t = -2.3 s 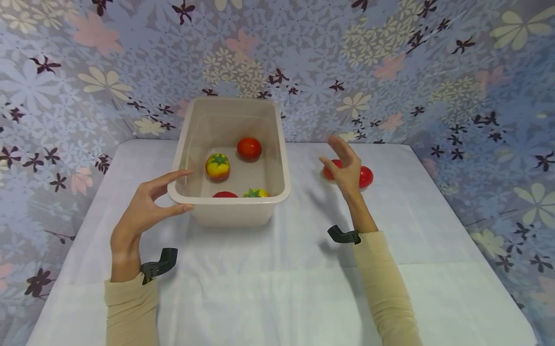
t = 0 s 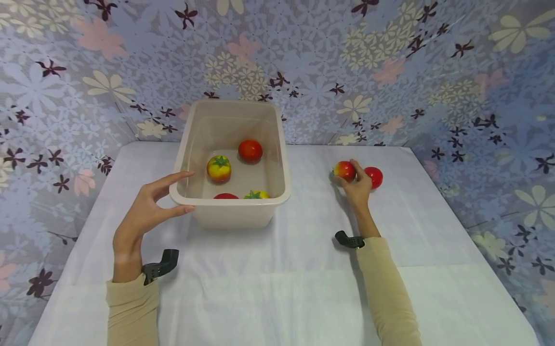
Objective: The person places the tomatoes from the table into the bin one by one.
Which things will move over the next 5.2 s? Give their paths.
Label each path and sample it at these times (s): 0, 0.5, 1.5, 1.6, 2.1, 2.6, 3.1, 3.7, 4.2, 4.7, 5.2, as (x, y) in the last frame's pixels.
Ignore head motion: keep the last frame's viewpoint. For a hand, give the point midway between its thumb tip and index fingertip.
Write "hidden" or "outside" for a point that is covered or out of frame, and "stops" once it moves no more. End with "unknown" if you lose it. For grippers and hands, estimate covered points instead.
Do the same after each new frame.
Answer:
red and yellow tomato with green leaves: (344, 172) (342, 165) (331, 155) (328, 154) (311, 147) (303, 147) (284, 149) (276, 150) (271, 153) (275, 154) (277, 156)
right hand: (350, 168) (350, 162) (343, 150) (340, 149) (325, 143) (318, 142) (300, 144) (290, 149) (282, 151) stops

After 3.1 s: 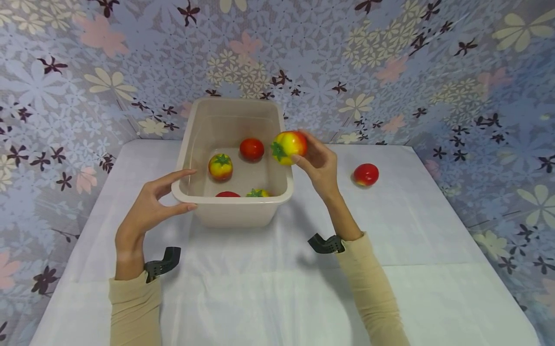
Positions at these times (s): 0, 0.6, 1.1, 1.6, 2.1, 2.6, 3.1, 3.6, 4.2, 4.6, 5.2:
red and yellow tomato with green leaves: (290, 147) (279, 149) (274, 153) (277, 153) (279, 155) (280, 155) (265, 164) stops
right hand: (303, 142) (292, 147) (284, 150) (285, 150) (284, 152) (283, 154) (293, 148) (332, 138) (372, 140) (375, 147) (383, 164)

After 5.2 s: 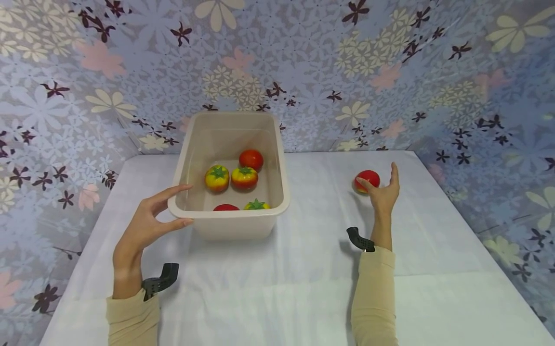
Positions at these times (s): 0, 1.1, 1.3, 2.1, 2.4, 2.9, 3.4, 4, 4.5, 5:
mostly red tomato: (367, 182) (368, 181) (369, 180) (365, 161) (356, 152) (335, 144) (311, 143) (294, 148) (280, 154) (270, 158)
right hand: (382, 170) (375, 177) (376, 176) (372, 158) (362, 150) (342, 144) (321, 144) (304, 148) (291, 153) (281, 159)

